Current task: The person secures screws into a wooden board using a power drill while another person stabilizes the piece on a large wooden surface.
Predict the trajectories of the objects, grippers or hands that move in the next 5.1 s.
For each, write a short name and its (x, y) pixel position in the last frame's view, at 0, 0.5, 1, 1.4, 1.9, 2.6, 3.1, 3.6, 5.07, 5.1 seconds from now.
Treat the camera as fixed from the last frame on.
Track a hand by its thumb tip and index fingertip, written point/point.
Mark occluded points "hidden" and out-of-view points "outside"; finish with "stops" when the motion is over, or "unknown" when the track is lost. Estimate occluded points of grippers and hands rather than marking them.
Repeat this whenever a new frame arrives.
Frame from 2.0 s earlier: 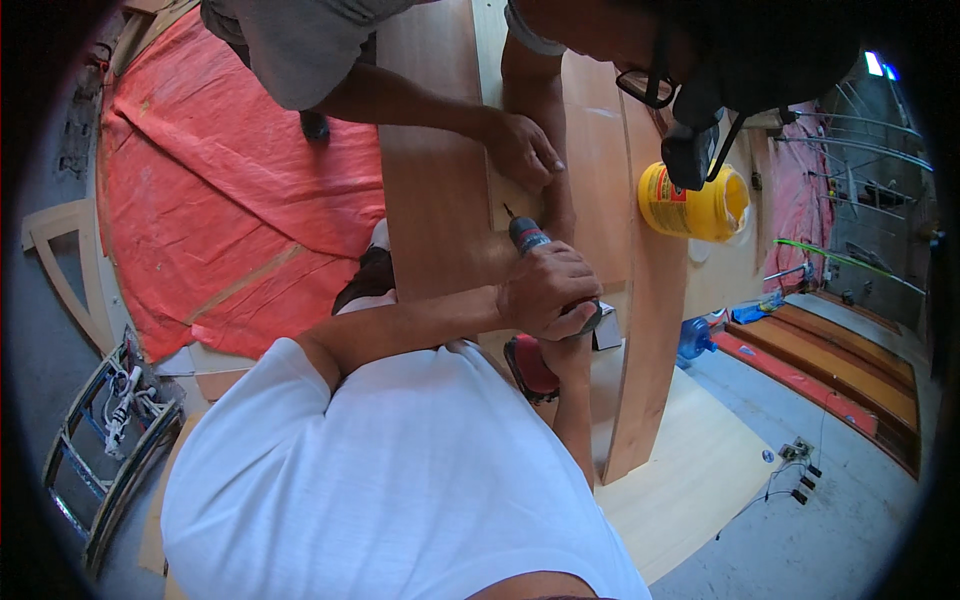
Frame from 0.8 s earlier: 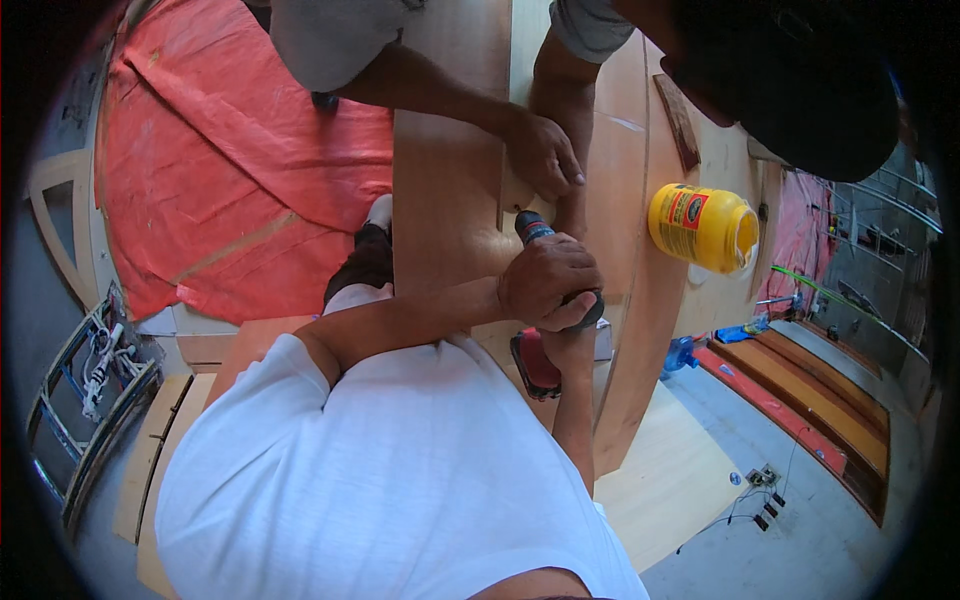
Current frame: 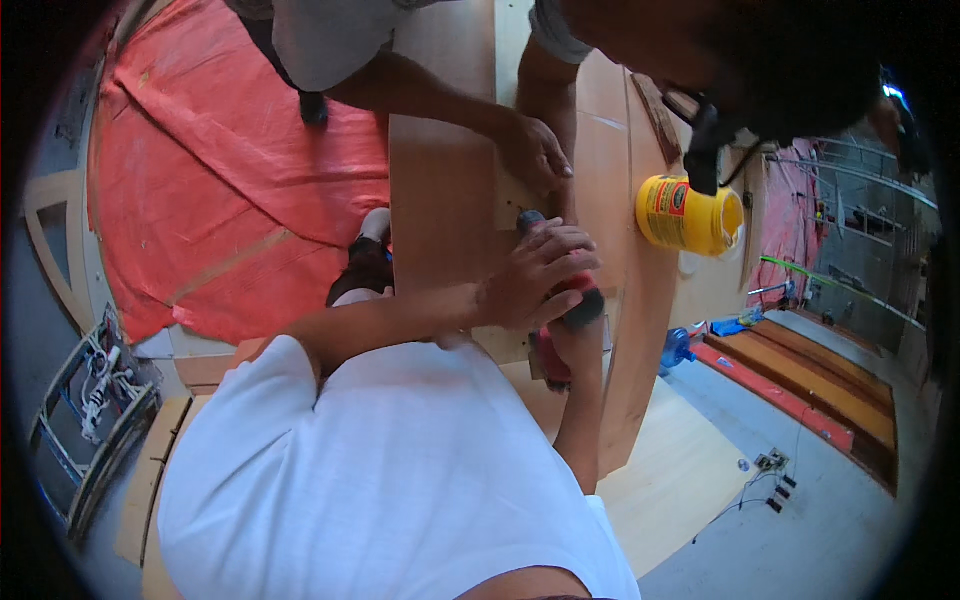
red cordless drill: (566, 274) (608, 446) (578, 445) (584, 398) (571, 348) (588, 271) (595, 234) (604, 214) (612, 204) (612, 204)
small dark screw: hidden hidden hidden (567, 285) (527, 220) (535, 189) (540, 170) (553, 155) (555, 148) (559, 146)
left hand: (582, 288)/(586, 265) (554, 354)/(564, 348) (568, 338)/(569, 334) (593, 288)/(594, 296) (546, 213)/(552, 218) (535, 180)/(546, 191) (548, 163)/(558, 177) (562, 150)/(571, 166) (560, 145)/(565, 157) (562, 141)/(564, 150)
right hand: (546, 305)/(564, 283) (584, 448)/(594, 443) (558, 447)/(563, 445) (554, 409)/(570, 393) (553, 358)/(597, 328) (565, 286)/(592, 261) (572, 252)/(595, 232) (580, 227)/(593, 221) (590, 218)/(597, 204) (590, 218)/(598, 205)

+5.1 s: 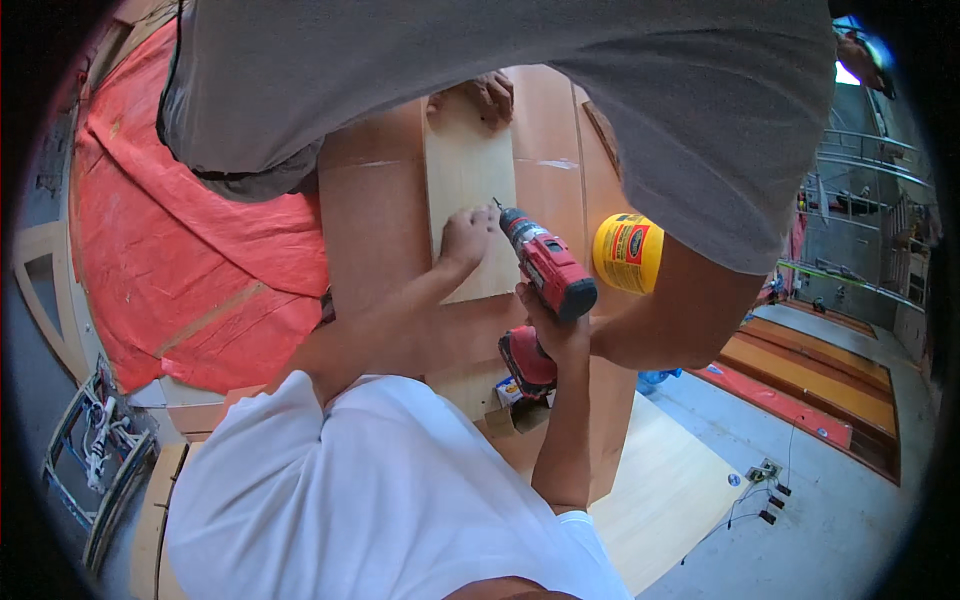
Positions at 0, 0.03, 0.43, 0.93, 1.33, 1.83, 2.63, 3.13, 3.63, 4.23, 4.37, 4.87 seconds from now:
red cordless drill: (549, 268) (550, 268) (556, 263) (557, 270) (552, 268) (552, 265) (542, 253) (546, 243) (599, 373) (566, 482) (565, 482) (566, 459)
left hand: (495, 203)/(502, 214) (494, 202)/(500, 208) (583, 256)/(579, 249) (570, 258)/(573, 255) (565, 256)/(570, 253) (563, 254)/(568, 251) (549, 245)/(556, 237) (544, 229)/(556, 226) (488, 222)/(489, 189) (391, 206)/(387, 178) (315, 194)/(305, 179) (334, 176)/(322, 149)
right hand: (524, 288)/(535, 268) (525, 288)/(536, 269) (531, 292)/(546, 271) (529, 304)/(541, 290) (525, 301)/(540, 284) (524, 299)/(538, 281) (530, 284)/(543, 265) (529, 265)/(548, 245) (562, 386)/(574, 368) (542, 484)/(550, 478) (539, 482)/(549, 476) (534, 464)/(546, 454)

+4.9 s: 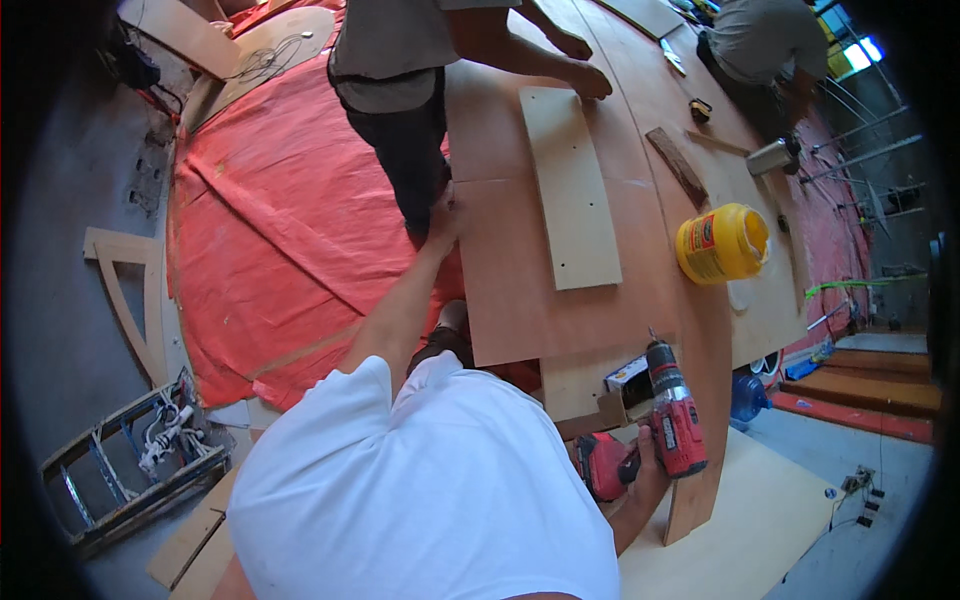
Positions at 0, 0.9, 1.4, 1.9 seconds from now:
red cordless drill: (675, 418) (651, 421) (654, 439) (658, 455)
left hand: (461, 195)/(449, 176) (462, 198)/(457, 185) outside (648, 382)/(658, 379)
right hand: (646, 425)/(656, 419) (626, 427)/(629, 426) (629, 445)/(636, 437) (634, 457)/(641, 452)

